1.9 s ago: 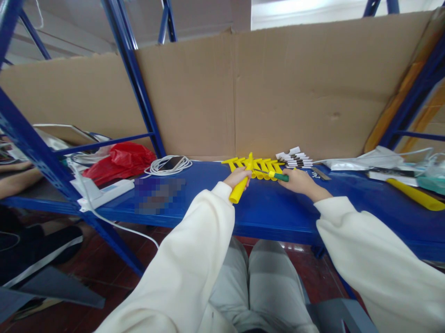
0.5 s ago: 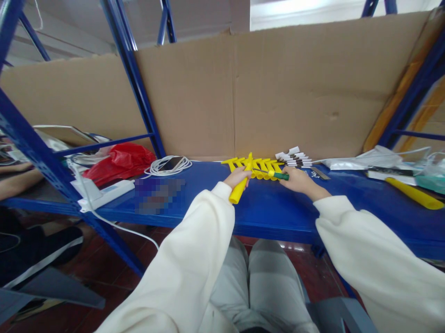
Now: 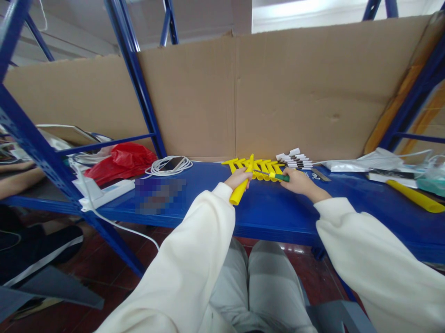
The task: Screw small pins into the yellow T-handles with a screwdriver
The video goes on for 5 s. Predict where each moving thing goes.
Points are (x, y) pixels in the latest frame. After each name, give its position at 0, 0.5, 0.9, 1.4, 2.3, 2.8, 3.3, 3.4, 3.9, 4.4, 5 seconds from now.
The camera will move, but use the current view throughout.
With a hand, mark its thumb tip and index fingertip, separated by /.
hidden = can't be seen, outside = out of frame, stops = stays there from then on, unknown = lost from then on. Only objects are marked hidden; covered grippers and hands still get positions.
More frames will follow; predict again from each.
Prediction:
right hand: (281, 181)/(281, 178) (283, 182)/(281, 177) (283, 182)/(281, 179) (282, 182)/(281, 179) (283, 182)/(281, 179) (283, 184)/(281, 180) (281, 183)/(280, 182) (282, 184)/(280, 181) (283, 185)/(280, 181) (282, 186)/(280, 181) (272, 184)/(269, 182)

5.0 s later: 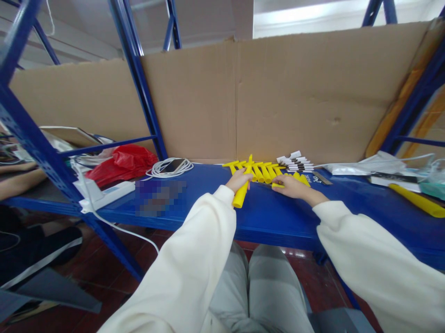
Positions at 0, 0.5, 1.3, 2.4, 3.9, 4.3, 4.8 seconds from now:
yellow plastic T-handle: (244, 183) (243, 180) (243, 180) (243, 179) (281, 172) (237, 173) (240, 177)
green and yellow screwdriver: (277, 186) (290, 191) stops
left hand: (251, 180)/(254, 175) (249, 176)/(252, 170) (248, 176)/(251, 171) (248, 175)/(251, 170) (290, 167)/(290, 163) (244, 167)/(238, 155) (245, 171)/(243, 156)
right hand: (272, 187)/(269, 184) (256, 183)/(254, 185) (255, 182)/(254, 183) (259, 182)/(260, 186) (315, 179)/(312, 182) (312, 182)/(310, 184) (318, 181)/(311, 183)

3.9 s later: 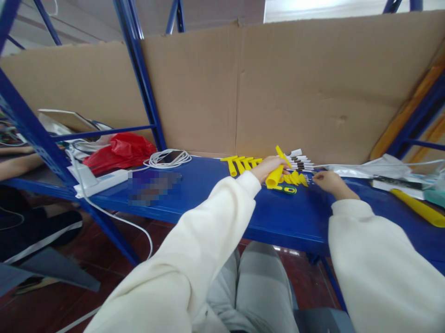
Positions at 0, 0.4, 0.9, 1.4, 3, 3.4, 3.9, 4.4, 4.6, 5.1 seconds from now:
yellow plastic T-handle: (279, 169) (235, 168) (237, 172) (239, 173) (240, 174) (240, 174) (242, 176) (245, 180) stops
green and yellow screwdriver: (284, 189) (284, 189) (284, 189) (284, 189) (284, 189) (272, 187) (276, 175) (279, 171) stops
left hand: (289, 165)/(289, 161) (242, 162)/(236, 150) (243, 167)/(242, 152) (242, 168)/(241, 150) (244, 171)/(244, 152) (245, 171)/(245, 153) (248, 172)/(250, 155) (254, 176)/(257, 157) stops

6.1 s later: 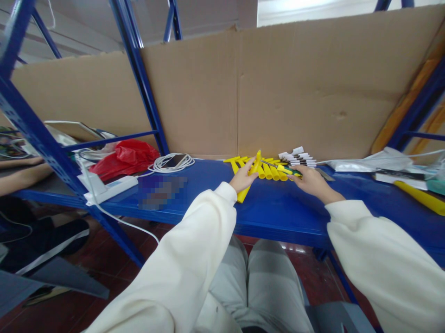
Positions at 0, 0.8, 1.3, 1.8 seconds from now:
green and yellow screwdriver: (285, 170) (278, 162) (277, 169) (278, 171)
left hand: (258, 173)/(259, 156) (252, 173)/(251, 157) stops
right hand: (288, 174)/(287, 168) (282, 166)/(281, 160) (283, 173)/(281, 169) (283, 175)/(281, 170)

